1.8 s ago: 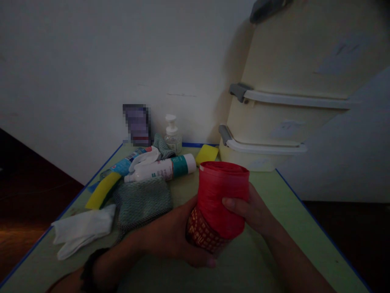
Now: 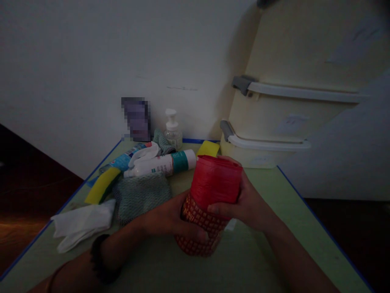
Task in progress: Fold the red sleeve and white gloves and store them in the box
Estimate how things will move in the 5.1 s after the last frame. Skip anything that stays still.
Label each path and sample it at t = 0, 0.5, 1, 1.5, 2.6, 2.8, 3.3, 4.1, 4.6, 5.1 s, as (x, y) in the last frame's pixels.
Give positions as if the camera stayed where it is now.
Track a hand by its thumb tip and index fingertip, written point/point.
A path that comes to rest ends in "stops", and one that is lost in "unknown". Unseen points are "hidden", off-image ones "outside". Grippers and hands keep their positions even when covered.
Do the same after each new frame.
red plastic bag roll: (213, 192) (214, 193) (218, 191) (228, 188) (213, 203) (214, 204) (213, 206) (207, 196) (208, 200) (208, 204)
red and gold patterned paper cup sleeve: (200, 227) (200, 229) (200, 221) (184, 198) (189, 201) (192, 202) (192, 202) (185, 193) (190, 199) (191, 200)
left hand: (205, 241)/(220, 204) (205, 244)/(219, 204) (207, 242)/(217, 196) (199, 211)/(198, 166) (192, 215)/(201, 178) (194, 218)/(202, 183) (195, 217)/(202, 183) (192, 207)/(196, 173) (193, 208)/(199, 179) (192, 209)/(200, 180)
right hand: (210, 209)/(219, 159) (221, 222)/(222, 161) (230, 216)/(227, 167) (245, 262)/(238, 151) (213, 231)/(208, 180) (214, 229)/(209, 194) (213, 225)/(201, 194) (203, 220)/(204, 190) (199, 212)/(204, 184) (196, 211)/(198, 193)

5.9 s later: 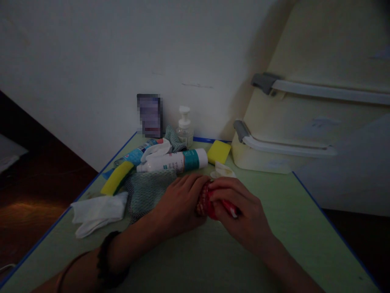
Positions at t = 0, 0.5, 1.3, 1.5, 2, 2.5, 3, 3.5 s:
red plastic bag roll: (217, 206) (226, 203) (200, 197) (198, 192) (202, 191) (195, 201) (194, 197) (197, 199)
red and gold patterned paper cup sleeve: (202, 201) (200, 200) (183, 169) (179, 166) (189, 162) (180, 169) (174, 166) (178, 174)
left hand: (203, 211)/(212, 185) (208, 220)/(211, 176) (185, 162)/(190, 161) (178, 158)/(188, 157) (181, 162)/(188, 152) (188, 169)/(192, 162) (182, 163)/(187, 156) (190, 172)/(192, 165)
right hand: (215, 202)/(209, 200) (220, 218)/(213, 190) (188, 231)/(209, 178) (190, 223)/(211, 177) (199, 215)/(216, 177) (198, 222)/(200, 188) (190, 223)/(213, 178) (197, 217)/(211, 180)

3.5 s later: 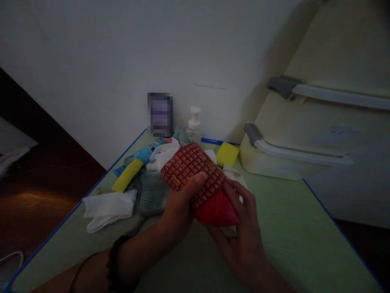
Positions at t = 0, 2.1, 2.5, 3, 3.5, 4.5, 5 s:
red plastic bag roll: (211, 202) hidden (242, 240) (230, 211) (228, 210) (225, 209) (213, 218)
red and gold patterned paper cup sleeve: (192, 175) hidden (240, 229) (229, 203) (226, 210) (219, 225) (213, 220)

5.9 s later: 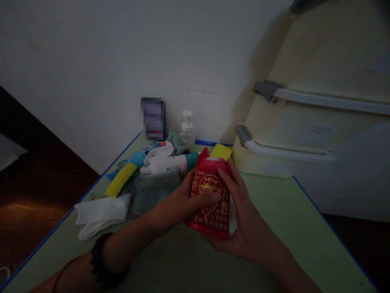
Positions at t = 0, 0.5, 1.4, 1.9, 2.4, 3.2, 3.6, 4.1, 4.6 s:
red plastic bag roll: (210, 192) (224, 189) (222, 192) (217, 186) (221, 178) (216, 177) (227, 185) (231, 182) (225, 186)
red and gold patterned paper cup sleeve: (209, 201) (207, 204) (209, 205) (226, 180) (224, 179) (224, 178) (224, 187) (227, 182) (213, 183)
left hand: (222, 196)/(211, 172) (221, 229)/(221, 187) (217, 229)/(221, 185) (212, 189)/(208, 166) (215, 199)/(207, 163) (211, 190)/(196, 160) (215, 200)/(210, 162) (205, 181)/(201, 173) (204, 178)/(193, 158)
right hand: (205, 239)/(221, 172) (229, 207)/(233, 173) (227, 201)/(226, 181) (238, 176)/(226, 174) (238, 179)/(222, 179) (243, 174)/(234, 162) (241, 184)/(239, 163) (237, 183)/(241, 167) (243, 185)/(229, 174)

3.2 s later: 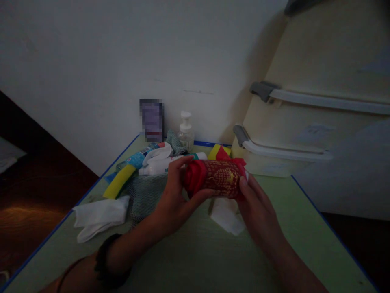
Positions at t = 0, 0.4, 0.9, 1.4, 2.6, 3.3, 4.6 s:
red plastic bag roll: (214, 177) (225, 186) (229, 182) (223, 187) (207, 189) (204, 186) (187, 158)
red and gold patterned paper cup sleeve: (222, 179) (222, 188) (226, 182) (211, 184) (209, 189) (216, 190) (249, 183)
left hand: (209, 191)/(194, 161) (213, 201)/(208, 163) (203, 182)/(199, 174) (202, 179)/(191, 159) (203, 182)/(196, 165) (204, 185)/(197, 165) (156, 136)/(161, 141)
right hand: (241, 175)/(232, 162) (239, 184)/(237, 163) (235, 183)/(239, 167) (241, 186)/(227, 175) (224, 197)/(229, 193) (231, 194)/(229, 184) (239, 190)/(246, 167)

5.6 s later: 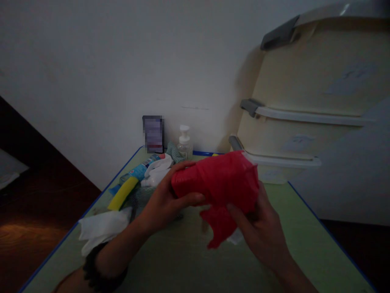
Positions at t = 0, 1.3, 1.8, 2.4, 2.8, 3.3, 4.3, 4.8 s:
red plastic bag roll: (218, 184) (195, 194) (194, 234) (190, 193) (210, 213) (197, 189) (254, 172) (272, 165)
left hand: (203, 194)/(197, 165) (175, 174)/(180, 171) (184, 197)/(190, 191) (175, 171)/(177, 166) (192, 201)/(198, 181) (195, 190)/(193, 170) (271, 178)/(257, 155) (242, 189)/(238, 171)
right hand: (231, 200)/(231, 184) (202, 216)/(196, 221) (238, 151)/(231, 157) (221, 175)/(195, 190) (206, 169)/(210, 179) (197, 188)/(195, 175) (236, 185)/(255, 154) (255, 167)/(265, 155)

